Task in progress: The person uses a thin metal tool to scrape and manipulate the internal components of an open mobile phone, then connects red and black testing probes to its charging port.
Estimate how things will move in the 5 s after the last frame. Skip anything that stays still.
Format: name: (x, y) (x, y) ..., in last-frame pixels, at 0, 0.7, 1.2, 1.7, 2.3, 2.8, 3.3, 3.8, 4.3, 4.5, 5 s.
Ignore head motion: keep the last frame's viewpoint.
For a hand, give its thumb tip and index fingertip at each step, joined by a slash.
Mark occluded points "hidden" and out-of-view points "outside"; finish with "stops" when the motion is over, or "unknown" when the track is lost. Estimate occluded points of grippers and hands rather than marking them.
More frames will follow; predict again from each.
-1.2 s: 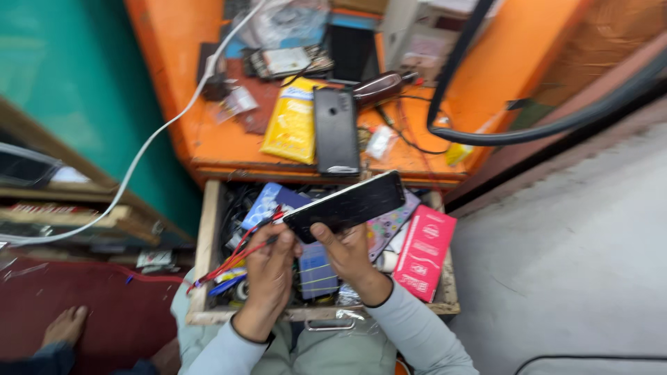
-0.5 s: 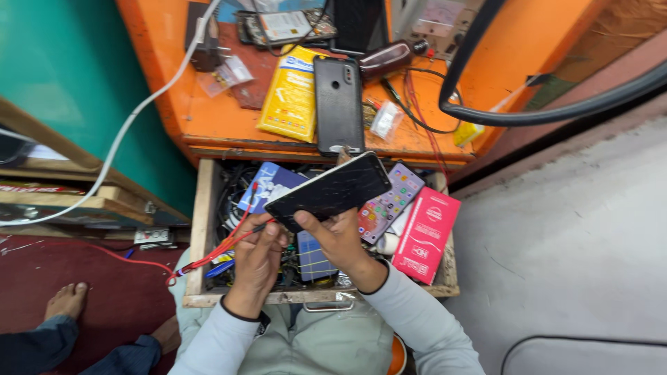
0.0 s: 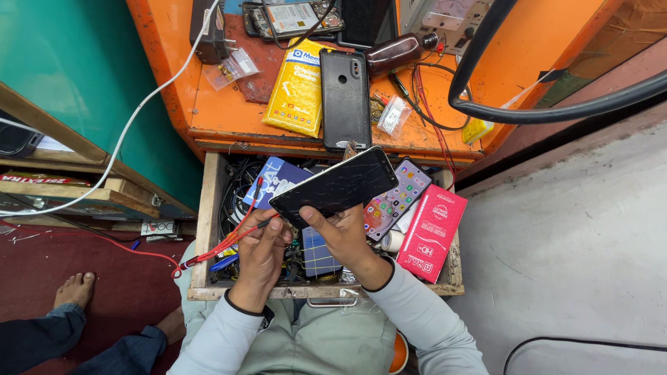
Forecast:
black smartphone with open back: (333, 187) (335, 186) (366, 170) (295, 217) (284, 225) (276, 230) (266, 232) (248, 212) (250, 212) (252, 214) (248, 209)
red charging cable: (221, 247) (217, 251) (168, 272) stops
small clear plastic bag: (350, 283) (350, 283) (350, 283) (350, 283) (350, 283) (350, 283) (350, 283) (350, 283) (350, 283) (350, 283) (361, 273)
left hand: (275, 223)/(275, 212) (277, 222)/(279, 217) (248, 228)/(264, 206) (278, 290)/(261, 254) (283, 262)/(298, 253) (282, 265)/(289, 244) (277, 253)/(270, 223) (263, 232)/(254, 202) (255, 219)/(247, 184) (255, 222)/(226, 182) (280, 295)/(256, 261)
right hand: (304, 212)/(305, 198) (307, 211)/(309, 197) (339, 186)/(344, 171) (311, 202)/(306, 183) (303, 208)/(294, 192) (295, 218)/(289, 199) (294, 222)/(289, 202) (278, 246)/(272, 227) (372, 191)/(361, 196) (443, 226)/(423, 224) (353, 295)/(372, 280)

